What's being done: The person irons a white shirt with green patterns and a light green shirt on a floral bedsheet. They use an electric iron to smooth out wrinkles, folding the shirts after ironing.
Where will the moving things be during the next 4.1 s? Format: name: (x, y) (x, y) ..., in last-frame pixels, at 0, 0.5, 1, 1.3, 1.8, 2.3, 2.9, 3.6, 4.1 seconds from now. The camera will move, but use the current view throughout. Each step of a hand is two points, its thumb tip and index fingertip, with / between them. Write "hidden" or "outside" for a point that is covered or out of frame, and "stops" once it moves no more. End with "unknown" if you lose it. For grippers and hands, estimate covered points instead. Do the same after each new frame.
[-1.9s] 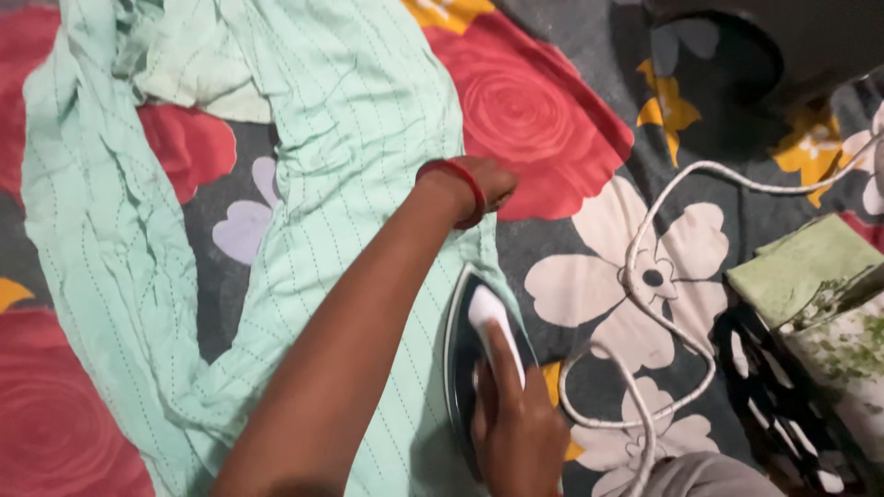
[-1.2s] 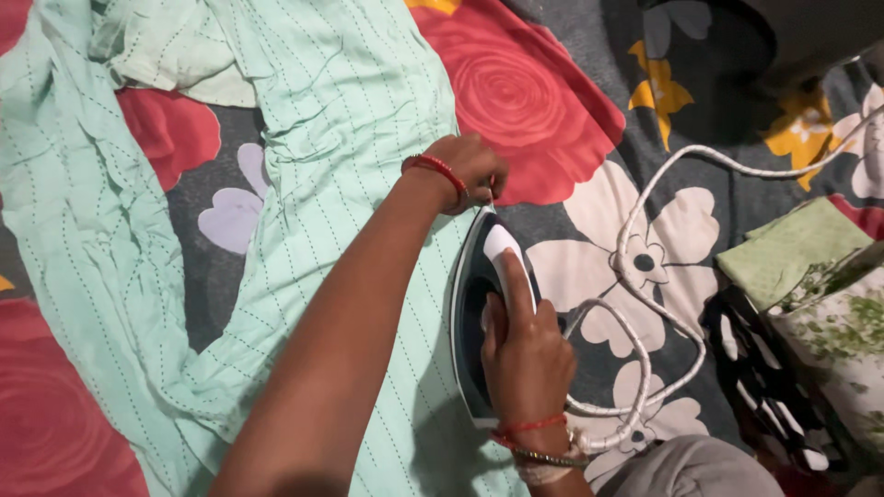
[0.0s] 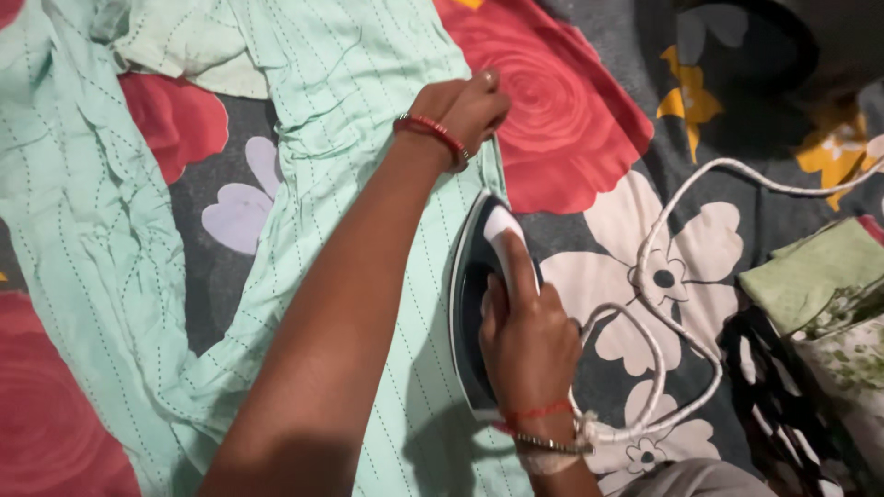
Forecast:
navy and white electric iron: (500, 304) (494, 245) (489, 213) (488, 247) (478, 194) (457, 208) (427, 131) (361, 164) (326, 203)
mint green striped garment: (325, 214) (400, 227) (419, 223) (413, 219) (367, 206) (328, 225) (311, 217) (259, 225) (248, 254)
left hand: (482, 125)/(484, 121) (428, 46)/(436, 26) (459, 79)/(478, 56) (445, 67)/(461, 33) outside (282, 46)/(276, 65) (280, 33)/(257, 31) (270, 51)/(252, 39) (271, 49)/(255, 45)
right hand: (491, 277)/(510, 227) (493, 213)/(516, 163) (489, 181)/(508, 131) (483, 216)/(500, 166) (472, 153)/(489, 101) (453, 163)/(464, 111) (412, 84)/(413, 29) (345, 120)/(340, 61) (304, 158)/(299, 100)

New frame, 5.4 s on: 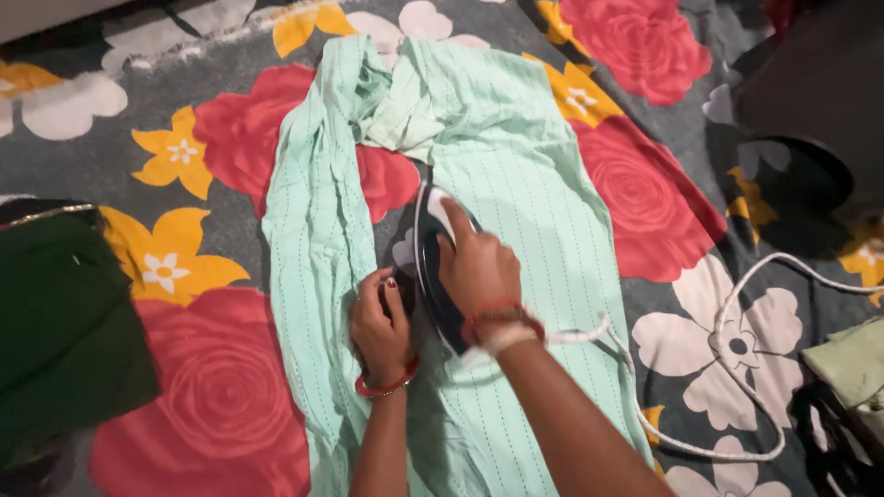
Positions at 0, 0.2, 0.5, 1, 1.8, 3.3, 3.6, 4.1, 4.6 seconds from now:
navy and white electric iron: (454, 271) (464, 258) (493, 314) (482, 265) (499, 286) (544, 284) (570, 226) (619, 256) (670, 198)
left hand: (387, 278)/(386, 268) (381, 279)/(384, 267) (384, 280)/(387, 269) (385, 277)/(388, 266) (382, 270)/(385, 259) (453, 210)/(439, 172) (460, 212)/(439, 170) stops
right hand: (441, 234)/(447, 194) (445, 234)/(443, 193) (476, 304)/(463, 259) (461, 250)/(455, 208) (477, 267)/(473, 224) (531, 250)/(539, 210) (564, 193)/(574, 156) (612, 225)/(624, 186) (665, 167)/(680, 134)

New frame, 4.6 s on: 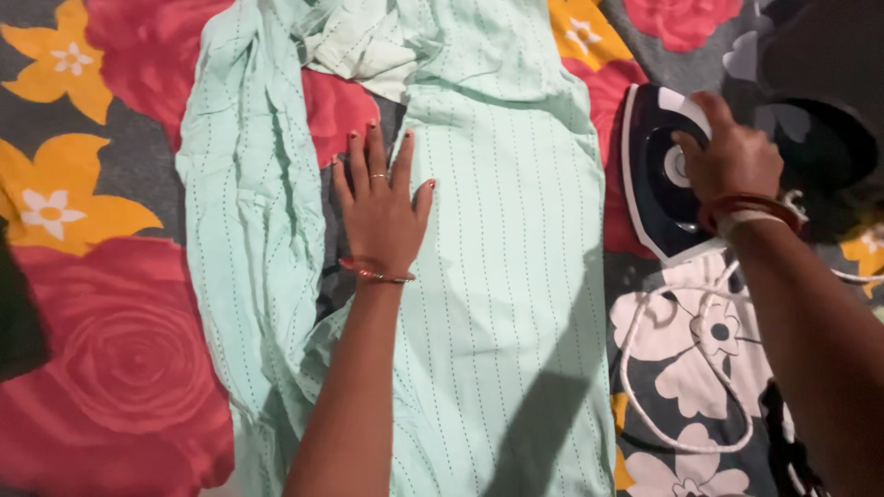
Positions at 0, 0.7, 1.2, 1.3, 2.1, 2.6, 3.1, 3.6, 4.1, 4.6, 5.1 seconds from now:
navy and white electric iron: (673, 173) (696, 179) stops
mint green striped garment: (463, 262) (462, 295) (451, 332) (451, 336) (436, 260) (440, 262) (451, 259) (452, 258) (448, 247) (456, 206) (460, 202)
left hand: (429, 184)/(402, 133) (407, 266)/(411, 222) outside/(390, 471) outside/(391, 484) (365, 63)/(367, 40) (376, 29)/(372, 18) (407, 25)/outside (398, 44)/outside (443, 73)/(405, 46) outside outside
right hand: (672, 136)/(695, 97) (609, 271)/(621, 233) (595, 457)/(583, 428) (593, 450)/(577, 426) (539, 55)/(522, 57) (463, 56)/(452, 49) (574, 54)/(579, 8) (584, 70)/outside (529, 97)/(556, 67) outside outside

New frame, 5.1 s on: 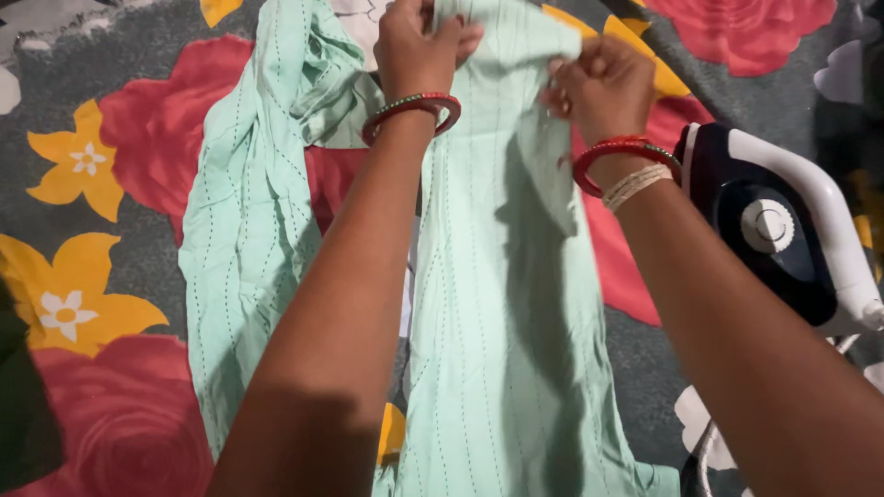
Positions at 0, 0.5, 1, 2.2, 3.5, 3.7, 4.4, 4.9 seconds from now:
navy and white electric iron: (773, 232) (773, 232) (773, 232) (773, 232) (554, 415) (514, 438) (512, 409) (500, 443)
mint green striped garment: (483, 276) (491, 303) (476, 383) (483, 392) (470, 431) (461, 445) (462, 443) (457, 481)
left hand: (459, 14)/(456, 9) (401, 196)/(380, 180) (424, 449)/(399, 444) (434, 473)/(413, 478) (406, 406)/(398, 403) (398, 406)/(396, 403) (400, 411)/(398, 405) (396, 431)/(382, 413)
right hand: (548, 69)/(567, 67) (602, 268)/(621, 246) (590, 448)/(617, 456) (610, 468)/(633, 483) (597, 412)/(570, 367) (545, 424)/(506, 391) (507, 406)/(501, 356) (481, 449)/(524, 405)

